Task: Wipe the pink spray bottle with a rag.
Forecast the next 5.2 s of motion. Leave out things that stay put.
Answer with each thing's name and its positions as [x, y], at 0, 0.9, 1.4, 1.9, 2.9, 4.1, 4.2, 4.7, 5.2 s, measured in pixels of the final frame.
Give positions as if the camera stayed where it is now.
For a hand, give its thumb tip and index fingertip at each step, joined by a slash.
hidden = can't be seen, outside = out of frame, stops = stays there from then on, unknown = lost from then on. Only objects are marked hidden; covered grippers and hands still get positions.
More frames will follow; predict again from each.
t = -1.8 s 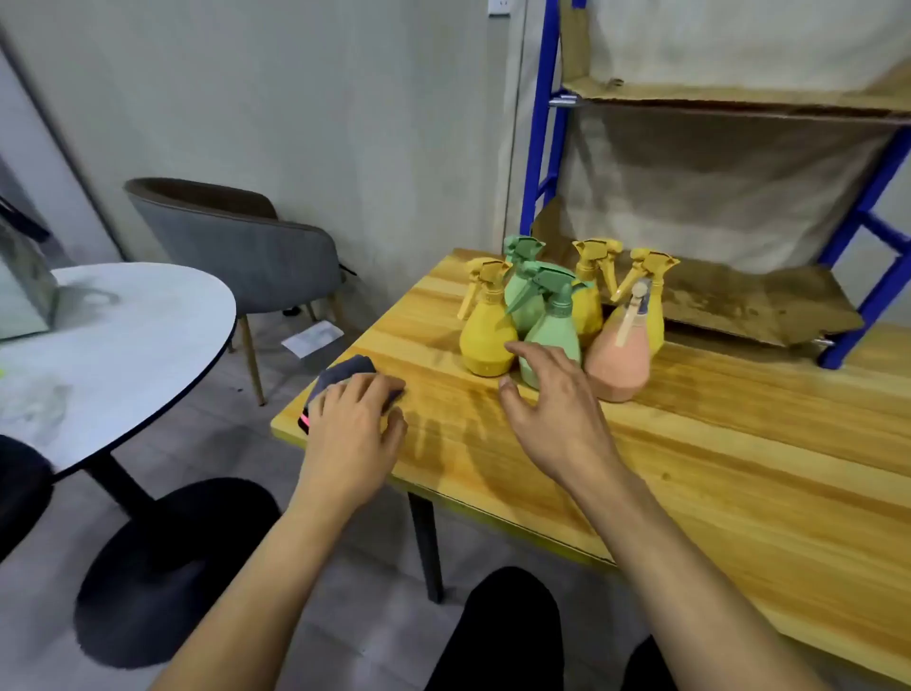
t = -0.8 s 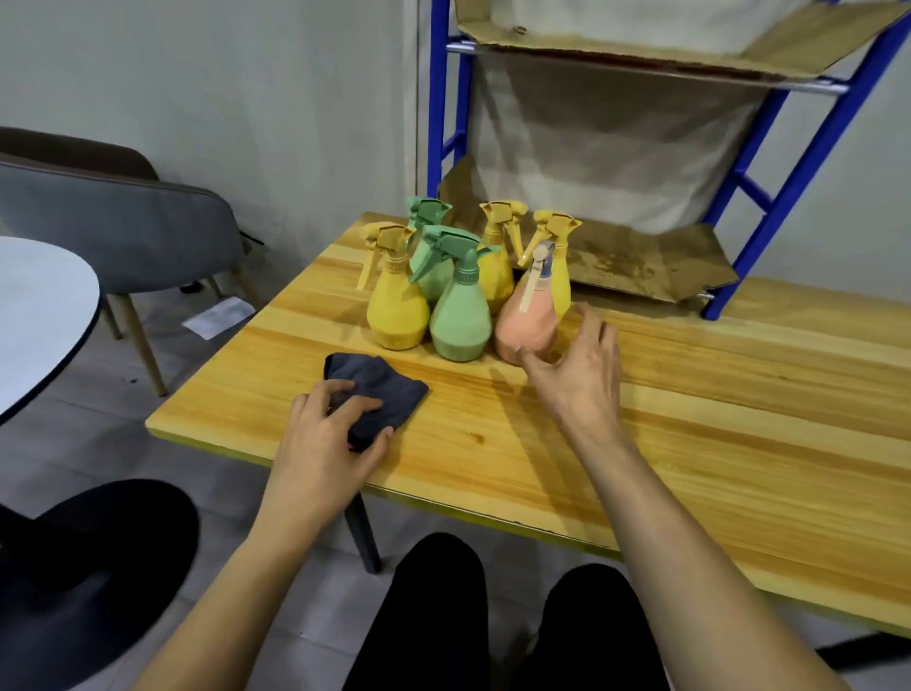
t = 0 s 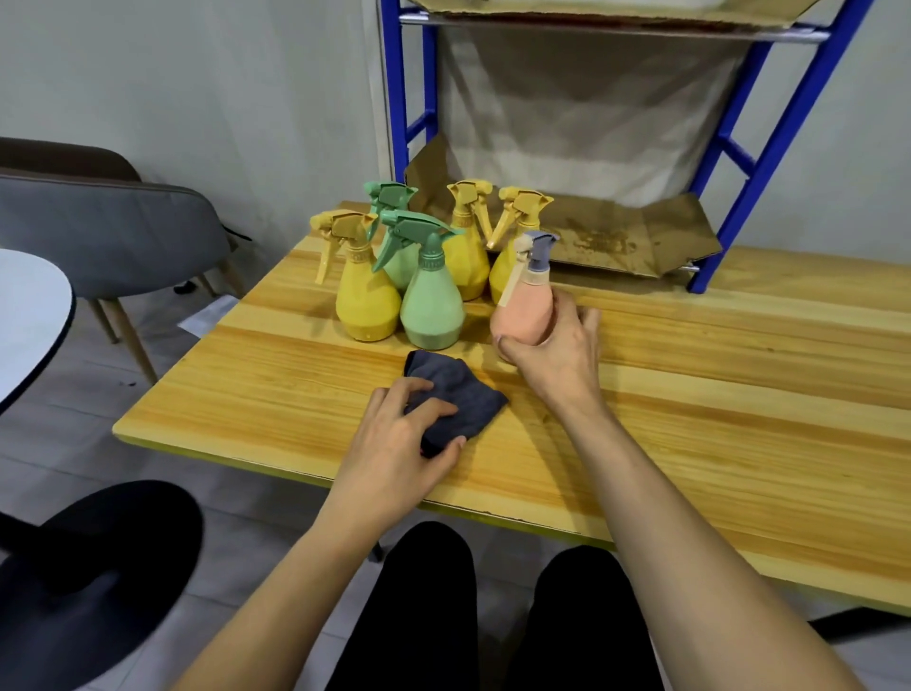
pink spray bottle: [525, 303] [574, 336] [576, 327] [576, 327] [572, 340] [565, 353] [566, 347] [579, 342] [582, 348]
dark gray and pink rag: [455, 399] [523, 423] [532, 409] [593, 407] [584, 259] [560, 268] [562, 265] [590, 250] [606, 245]
left hand: [455, 440]/[448, 411] [512, 464]/[505, 415] [512, 407]/[510, 401] [590, 415]/[594, 403] [537, 284]/[537, 271] [530, 303]/[539, 284] [531, 306]/[539, 288] [533, 303]/[543, 286] [539, 298]/[551, 279]
right hand: [498, 339]/[548, 294] [577, 386]/[602, 366] [588, 399]/[565, 407] [596, 370]/[568, 368] [557, 272]/[568, 265] [539, 287]/[561, 227] [542, 291]/[560, 233] [584, 226]/[586, 246] [601, 225]/[594, 264]

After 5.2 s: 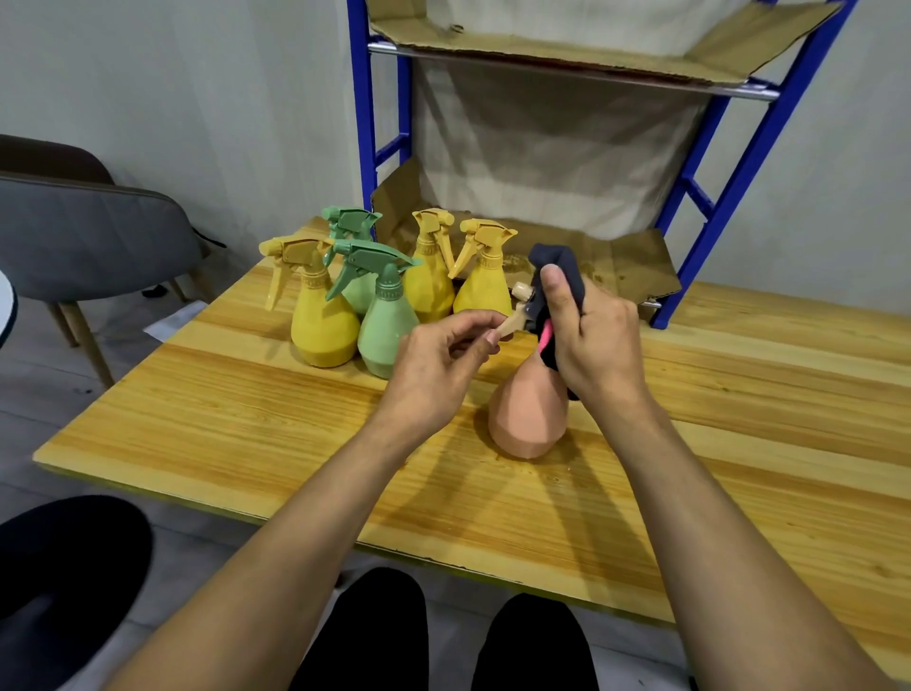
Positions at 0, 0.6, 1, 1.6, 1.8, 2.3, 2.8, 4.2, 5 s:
pink spray bottle: [532, 390] [531, 389] [521, 396] [526, 402] [522, 410] [539, 398] [529, 398] [519, 407] [498, 389]
dark gray and pink rag: [554, 292] [601, 292] [522, 293] [534, 299] [523, 323] [558, 306] [558, 302] [586, 363] [537, 390]
left hand: [493, 336]/[505, 318] [485, 333]/[498, 322] [494, 323]/[505, 305] [491, 346]/[495, 331] [492, 357]/[497, 340] [490, 354]/[496, 336] [494, 331]/[499, 315] [544, 342]/[538, 311] [514, 326]/[521, 307]
right hand: [552, 270]/[546, 306] [638, 248]/[594, 286] [507, 294]/[539, 305] [520, 309]/[550, 273] [504, 342]/[534, 283] [539, 297]/[542, 310] [541, 293]/[557, 317] [604, 341]/[616, 325] [541, 386]/[544, 351]

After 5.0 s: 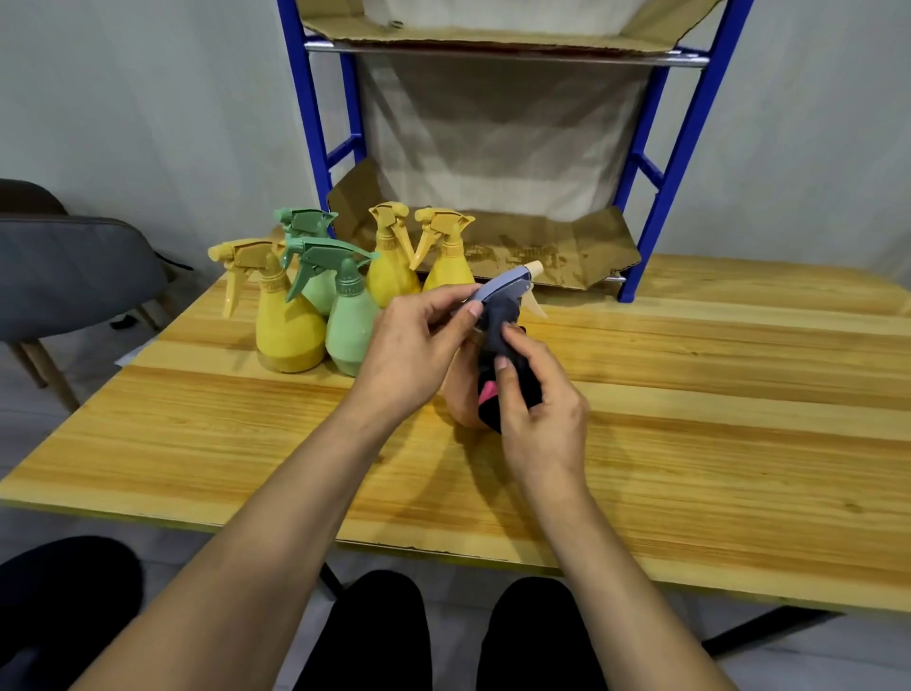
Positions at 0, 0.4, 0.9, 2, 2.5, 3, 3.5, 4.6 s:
pink spray bottle: [465, 370] [480, 363] [479, 361] [473, 352] [471, 346] [471, 349] [478, 360] [478, 367]
dark gray and pink rag: [504, 368] [511, 404] [512, 388] [486, 387] [488, 378] [488, 378] [493, 399] [502, 424]
right hand: [507, 363]/[507, 328] [522, 391]/[520, 359] [530, 374]/[514, 346] [496, 374]/[517, 344] [496, 360]/[511, 325] [504, 352]/[505, 319] [497, 385]/[519, 346] [498, 423]/[529, 379]

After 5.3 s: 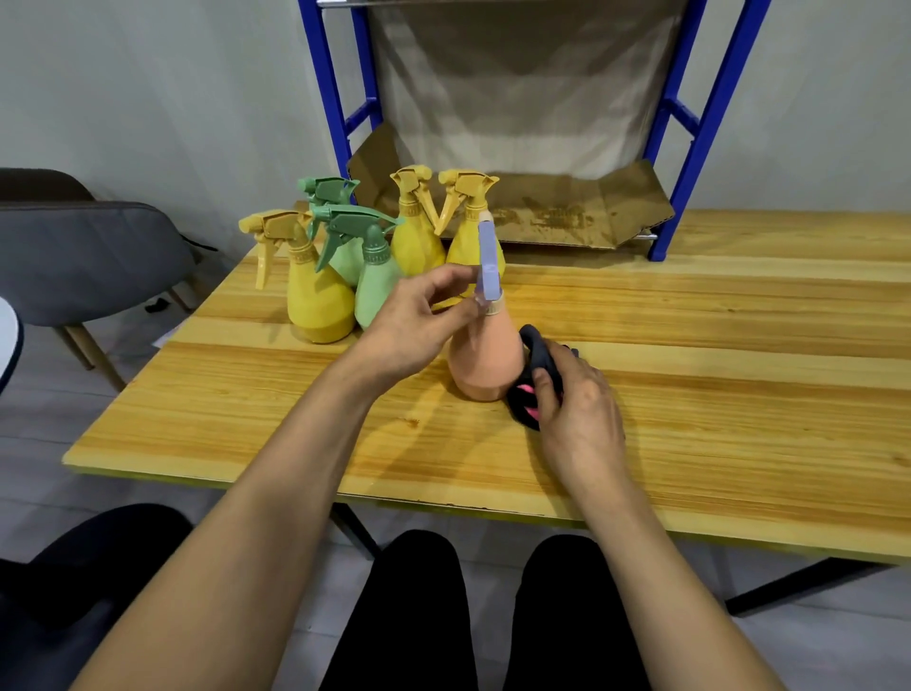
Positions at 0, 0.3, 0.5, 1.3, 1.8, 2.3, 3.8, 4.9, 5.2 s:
pink spray bottle: [487, 333] [509, 337] [516, 335] [516, 343] [508, 342] [506, 346] [504, 351] [528, 341] [511, 358]
dark gray and pink rag: [534, 378] [564, 357] [570, 360] [574, 360] [538, 360] [537, 360] [541, 362] [550, 371] [549, 350]
left hand: [485, 302]/[489, 284] [521, 295]/[497, 287] [502, 293]/[508, 292] [527, 292]/[524, 278] [529, 304]/[521, 300] [531, 315]/[524, 299] [537, 306]/[529, 302] [539, 306]/[544, 285] [552, 308]/[537, 306]
right hand: [544, 371]/[547, 338] [576, 347]/[580, 314] [578, 341]/[599, 313] [584, 336]/[592, 309] [543, 343]/[561, 303] [542, 333]/[555, 296] [535, 347]/[563, 301] [550, 353]/[576, 313] [539, 339]/[575, 304]

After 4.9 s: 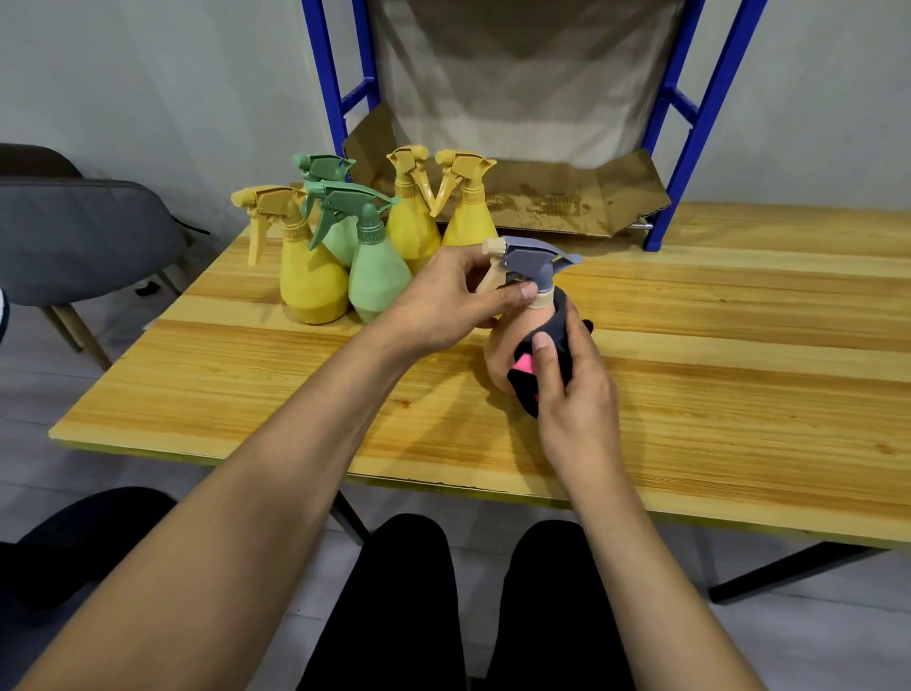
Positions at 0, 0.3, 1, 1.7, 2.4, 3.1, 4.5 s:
pink spray bottle: [521, 322] [504, 339] [532, 279] [535, 320] [529, 281] [531, 278] [529, 316]
dark gray and pink rag: [542, 353] [542, 332] [541, 350] [537, 367] [535, 331] [537, 333] [557, 364]
left hand: [533, 288]/[539, 267] [546, 289]/[531, 288] [547, 279]/[536, 274] [544, 278]/[535, 268] [540, 280]/[528, 286] [540, 285]/[531, 281] [506, 350]/[500, 292]
right hand: [543, 335]/[570, 296] [533, 320]/[569, 287] [527, 336]/[574, 295] [521, 351]/[572, 305] [522, 314]/[565, 274] [525, 319]/[552, 276] [584, 336]/[553, 319]

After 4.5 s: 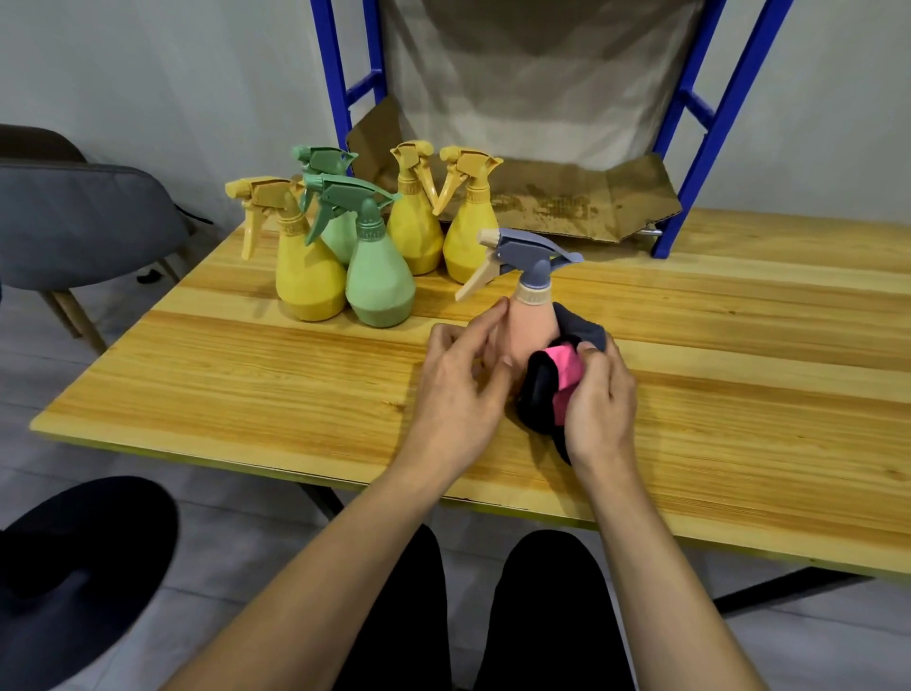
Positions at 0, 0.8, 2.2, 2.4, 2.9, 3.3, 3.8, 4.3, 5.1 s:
pink spray bottle: [531, 322] [520, 326] [499, 322] [504, 326] [500, 319] [494, 321] [487, 336] [494, 341] [498, 343]
dark gray and pink rag: [558, 373] [552, 363] [513, 370] [516, 381] [518, 383] [524, 392] [574, 371] [551, 322] [564, 283]
left hand: [505, 357]/[502, 296] [527, 350]/[506, 298] [489, 331]/[490, 313] [504, 336]/[496, 309] [496, 315]/[494, 305] [486, 296]/[480, 285] [491, 314]/[479, 298] [502, 322]/[497, 314] [501, 321]/[496, 305]
right hand: [588, 345]/[556, 326] [568, 322]/[533, 314] [522, 341]/[536, 297] [532, 345]/[536, 308] [534, 344]/[527, 312] [535, 339]/[525, 337] [612, 321]/[599, 313] [545, 288]/[541, 266] [565, 233]/[558, 253]

